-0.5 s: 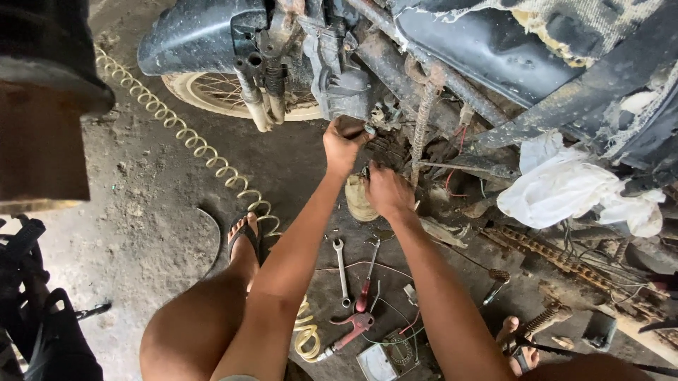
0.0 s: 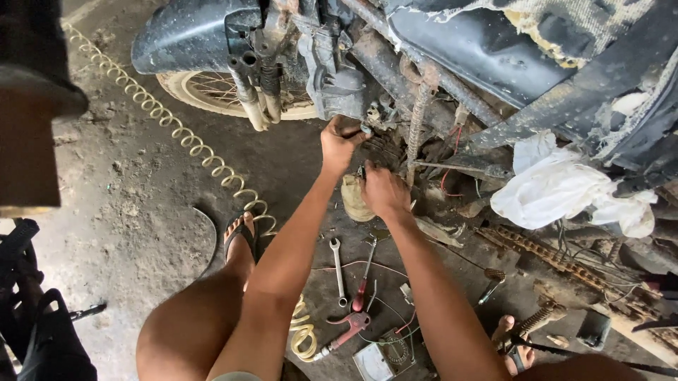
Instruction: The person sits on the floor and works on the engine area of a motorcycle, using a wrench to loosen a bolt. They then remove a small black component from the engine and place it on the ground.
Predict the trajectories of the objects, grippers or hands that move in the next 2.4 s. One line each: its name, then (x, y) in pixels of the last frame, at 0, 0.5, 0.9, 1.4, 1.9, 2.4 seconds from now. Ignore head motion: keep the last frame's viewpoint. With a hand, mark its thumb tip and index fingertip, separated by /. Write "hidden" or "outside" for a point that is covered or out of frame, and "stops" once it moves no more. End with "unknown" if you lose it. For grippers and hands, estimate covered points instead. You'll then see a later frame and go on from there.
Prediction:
small black engine component: (351, 127) (351, 127) (351, 129) (349, 127) (349, 125) (312, 166)
left hand: (369, 133)/(347, 120) (371, 133)/(354, 121) (367, 133)/(338, 114) (364, 134)/(345, 116) (370, 135)/(355, 123) (323, 165)/(307, 160)

